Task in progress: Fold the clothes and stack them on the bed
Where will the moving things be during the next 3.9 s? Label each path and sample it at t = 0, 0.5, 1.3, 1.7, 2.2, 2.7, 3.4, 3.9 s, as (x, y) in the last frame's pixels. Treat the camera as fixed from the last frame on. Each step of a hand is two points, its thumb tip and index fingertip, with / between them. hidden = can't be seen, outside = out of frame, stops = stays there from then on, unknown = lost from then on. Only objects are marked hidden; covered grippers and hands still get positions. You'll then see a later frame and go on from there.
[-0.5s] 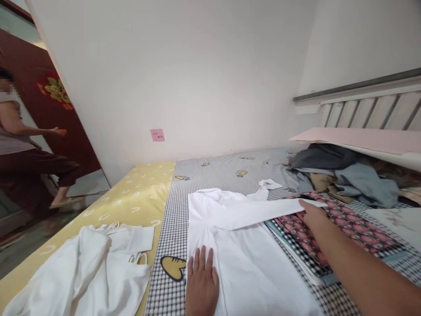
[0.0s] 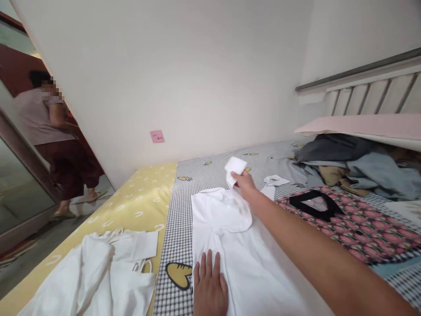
white long-sleeved shirt: (242, 253) (241, 241) (237, 248) (243, 239) (240, 253) (252, 281) (242, 273) (242, 273)
left hand: (219, 273)/(219, 252) (220, 274)/(217, 256) (221, 272)/(218, 253) (215, 272)/(218, 252) (217, 271)/(219, 251) outside outside outside
right hand: (225, 172)/(225, 174) (195, 200)/(196, 201) (234, 199)/(236, 198) (205, 219)/(204, 210) (250, 278)/(238, 254) outside outside outside

